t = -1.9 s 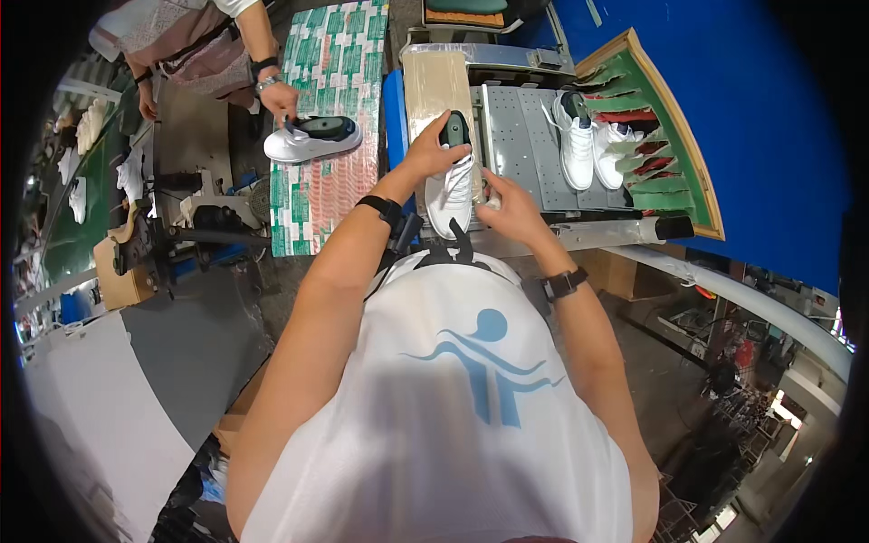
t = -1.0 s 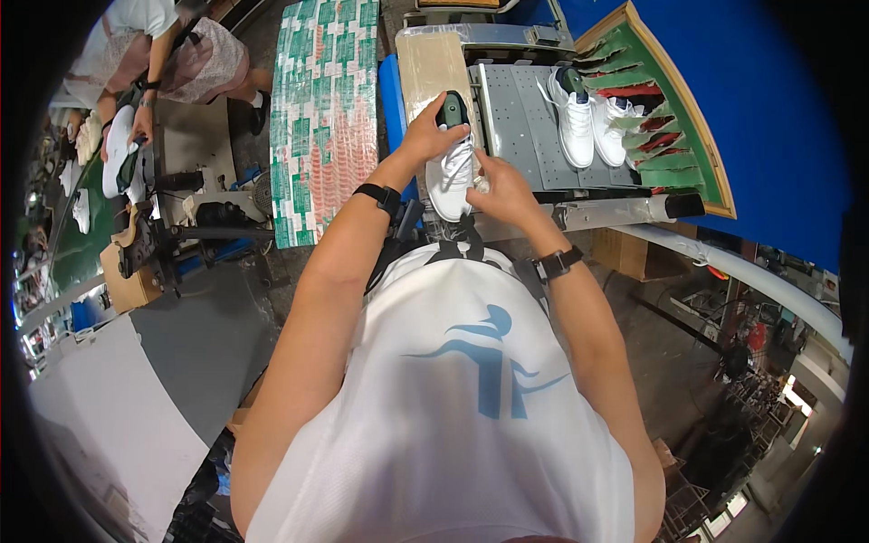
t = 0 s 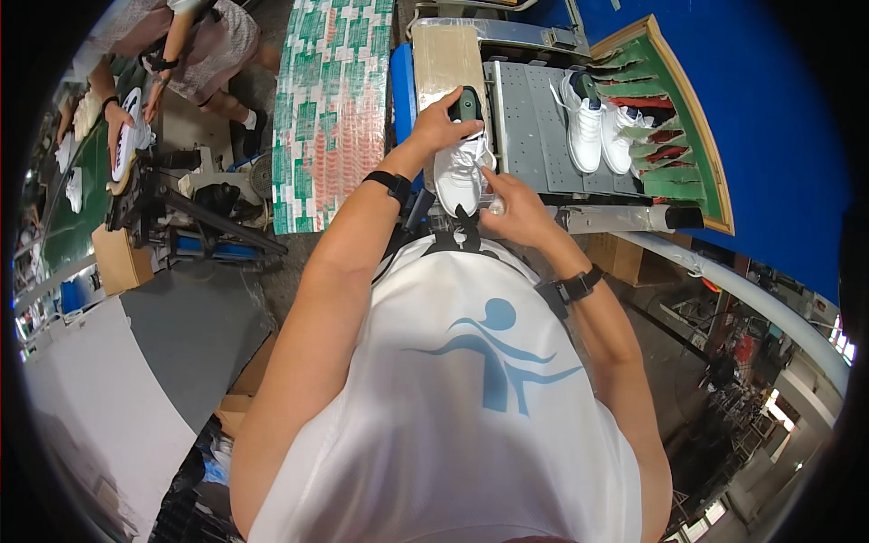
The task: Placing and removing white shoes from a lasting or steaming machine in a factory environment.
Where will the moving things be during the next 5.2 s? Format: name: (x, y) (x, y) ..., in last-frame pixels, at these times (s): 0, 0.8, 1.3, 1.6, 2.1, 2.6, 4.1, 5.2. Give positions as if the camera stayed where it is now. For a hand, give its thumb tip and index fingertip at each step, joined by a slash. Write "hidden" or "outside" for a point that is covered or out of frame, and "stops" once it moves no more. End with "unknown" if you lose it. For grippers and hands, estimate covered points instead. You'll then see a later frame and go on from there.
white sneaker on green last: (459, 155) (470, 165) (446, 148) (425, 144) (331, 127) (331, 116) stops
white sneaker on green last: (582, 122) (582, 122) (582, 122) (582, 122) (582, 122) (582, 122) (463, 157) (465, 160)
small white-handled lace hook: (494, 204) (499, 196) hidden hidden hidden hidden (490, 179) (499, 201)
left hand: (481, 127)/(458, 91) (487, 135)/(468, 98) (431, 120)/(424, 105) (417, 116)/(413, 114) (360, 139)/(347, 98) (537, 151)/(526, 117) (460, 112)/(452, 123) (467, 127)/(447, 99)
right hand: (483, 212)/(483, 171) (495, 205)/(502, 172) (523, 180)/(529, 155) (505, 219)/(505, 206) (501, 242)/(494, 231) (507, 234)/(497, 226) (481, 184)/(479, 144) (491, 211)/(481, 170)

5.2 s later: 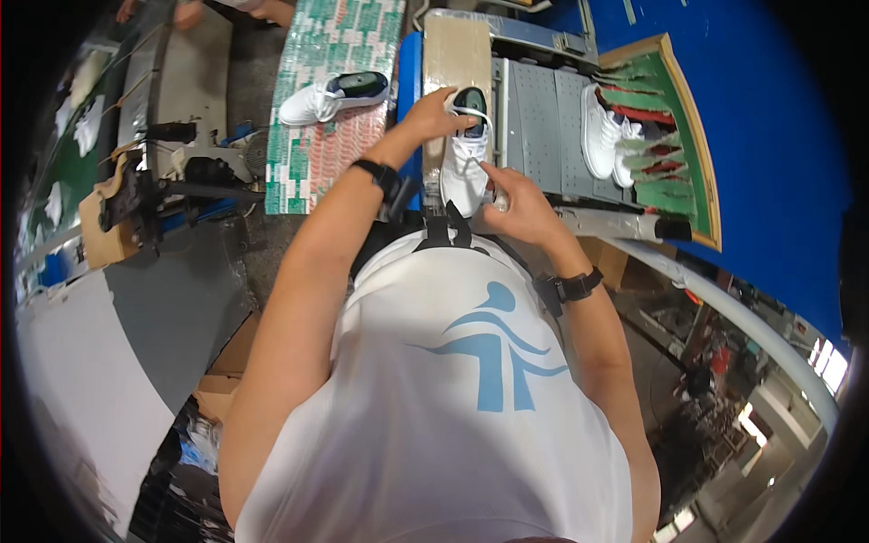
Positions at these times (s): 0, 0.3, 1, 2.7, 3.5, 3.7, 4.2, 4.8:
small white-handled lace hook: (498, 198) (494, 199) (501, 175) (504, 200) (515, 226) (514, 216) (459, 223) (479, 196)
left hand: (472, 121)/(454, 92) (454, 131)/(443, 139) (424, 173)/(420, 181) (474, 129)/(452, 95) (469, 131)/(444, 113) (474, 128)/(447, 110) stops
right hand: (490, 207)/(484, 166) (490, 210)/(480, 170) (494, 192)/(486, 157) (498, 212)/(489, 177) (509, 230)/(505, 189) (506, 219)/(504, 174) (457, 235)/(445, 202) (475, 211)/(469, 182)

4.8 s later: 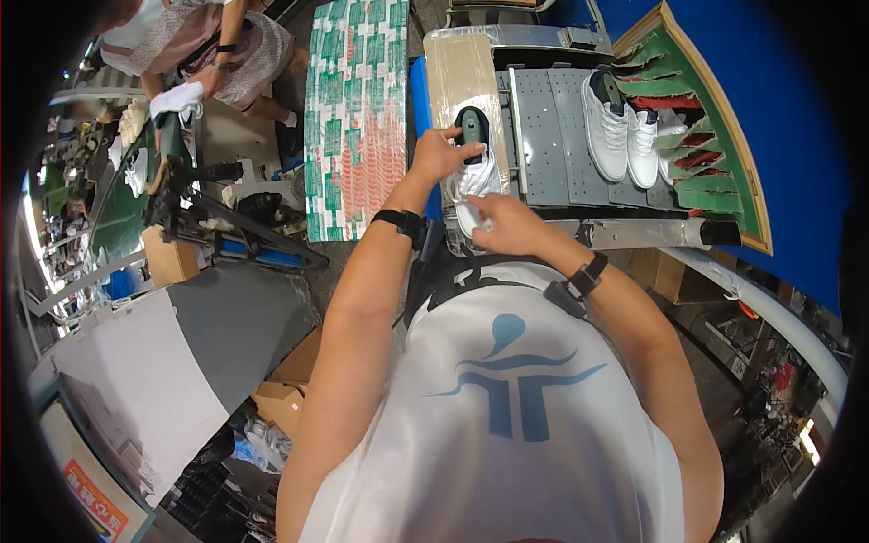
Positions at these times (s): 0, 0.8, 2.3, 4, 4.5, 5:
white sneaker on green last: (474, 172) (463, 179) (472, 193) (347, 108) stops
white sneaker on green last: (606, 126) (606, 126) (606, 126) (601, 127) (523, 133) (476, 191)
small white-handled lace hook: (482, 221) hidden hidden (528, 267) hidden hidden
left hand: (481, 150)/(454, 134) (489, 144)/(469, 136) (493, 147)/(469, 130) (616, 139)/(576, 105) (533, 136)/(519, 107) (487, 180)/(474, 160)
right hand: (477, 237)/(473, 207) (474, 198)/(467, 183) (506, 190)/(499, 166) (519, 273)/(529, 249) (536, 260)/(533, 245) (535, 235)/(531, 220)

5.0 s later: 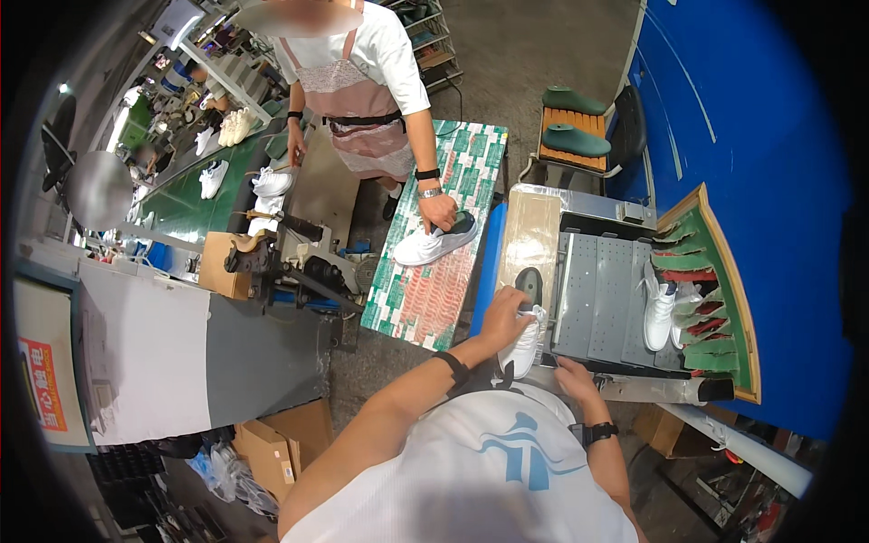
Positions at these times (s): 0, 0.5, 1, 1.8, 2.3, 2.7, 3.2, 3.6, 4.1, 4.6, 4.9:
small white-handled lace hook: hidden hidden hidden (542, 342) (567, 390) (547, 345) (543, 375) (542, 370) (541, 365) (540, 359) (547, 371)
left hand: (532, 319)/(527, 300) (511, 282)/(512, 287) (526, 300)/(519, 260) (533, 301)/(528, 261) stops
right hand: (558, 373)/(557, 361) (560, 354)/(559, 340) (522, 343)/(521, 307) (531, 353)/(537, 319) (558, 397)/(562, 364) (539, 352)/(547, 319) (539, 382)/(544, 346) (516, 352)/(518, 322) (526, 355)/(524, 321) (538, 360)/(539, 327) (544, 374)/(546, 339)

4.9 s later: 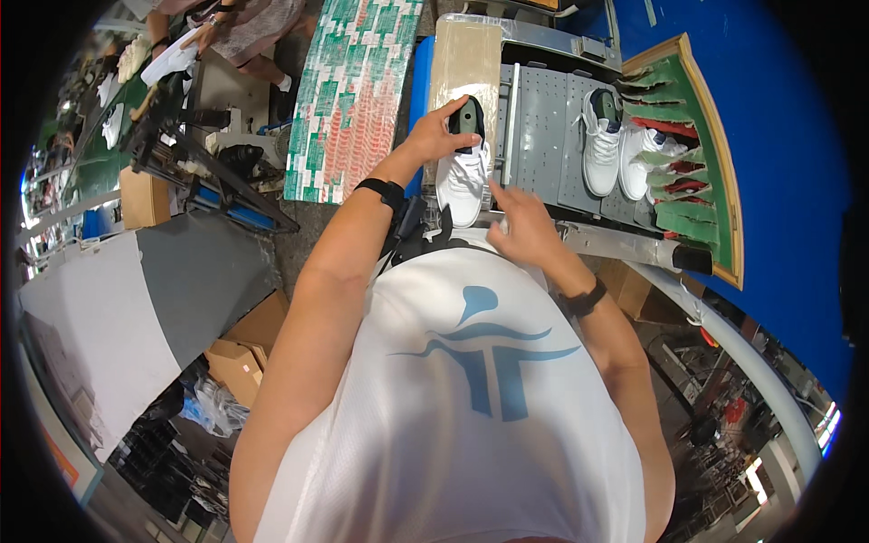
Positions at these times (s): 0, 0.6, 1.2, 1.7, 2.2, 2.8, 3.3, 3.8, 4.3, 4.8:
white sneaker on green last: (462, 164) (456, 163) (404, 132) (337, 86) stops
white sneaker on green last: (600, 143) (600, 143) (600, 143) (600, 143) (592, 139) (463, 157) (466, 155) (456, 156) (460, 159) (450, 155)
small white-handled lace hook: (501, 224) (503, 194) hidden hidden hidden hidden hidden (503, 218) (506, 228) hidden
left hand: (475, 140)/(465, 97) (454, 137)/(445, 104) (414, 124)/(400, 104) (487, 117)/(479, 82) (600, 141)/(578, 120) (474, 158)/(446, 137) (445, 142)/(435, 143) (439, 132)/(439, 146) (420, 143)/(424, 148) (353, 132)/(360, 129)
right hand: (498, 228)/(496, 185) (496, 205)/(502, 167) (521, 243)/(527, 225) (513, 246)/(528, 223) (509, 306)/(529, 291) (507, 198)/(513, 173) (494, 189)/(498, 166) (498, 198)/(493, 210) (498, 211)/(490, 228) (498, 211)/(488, 201)

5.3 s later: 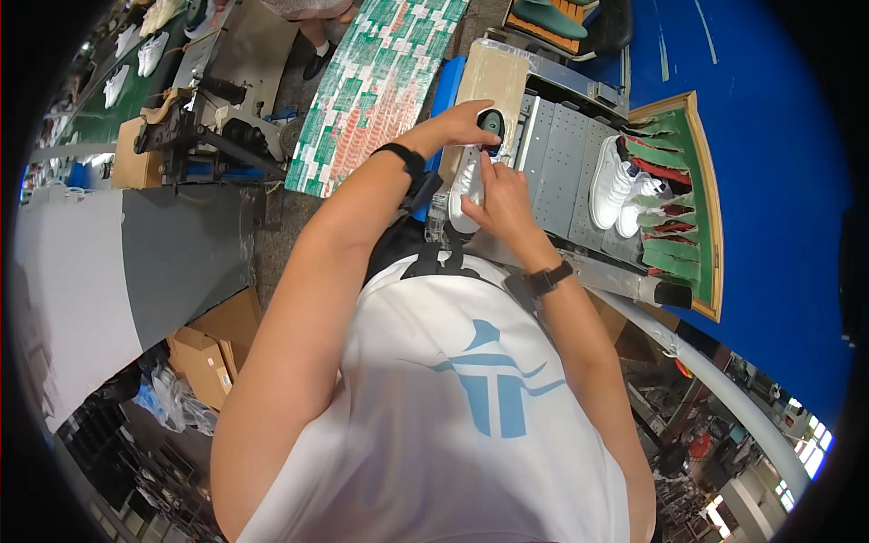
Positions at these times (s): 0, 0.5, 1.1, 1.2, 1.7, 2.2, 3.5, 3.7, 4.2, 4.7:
small white-handled lace hook: hidden hidden (497, 214) (500, 232) (517, 248) (504, 197) (484, 208) (502, 219) (496, 224) (505, 212)
right hand: (465, 199)/(485, 155) (438, 197)/(447, 188) (488, 214)/(504, 175) (488, 234)/(502, 198) (509, 246)/(523, 206) (490, 200)/(502, 170) (471, 216)/(478, 177) (489, 229)/(494, 189) (482, 231)/(488, 194) (492, 215)/(503, 181)

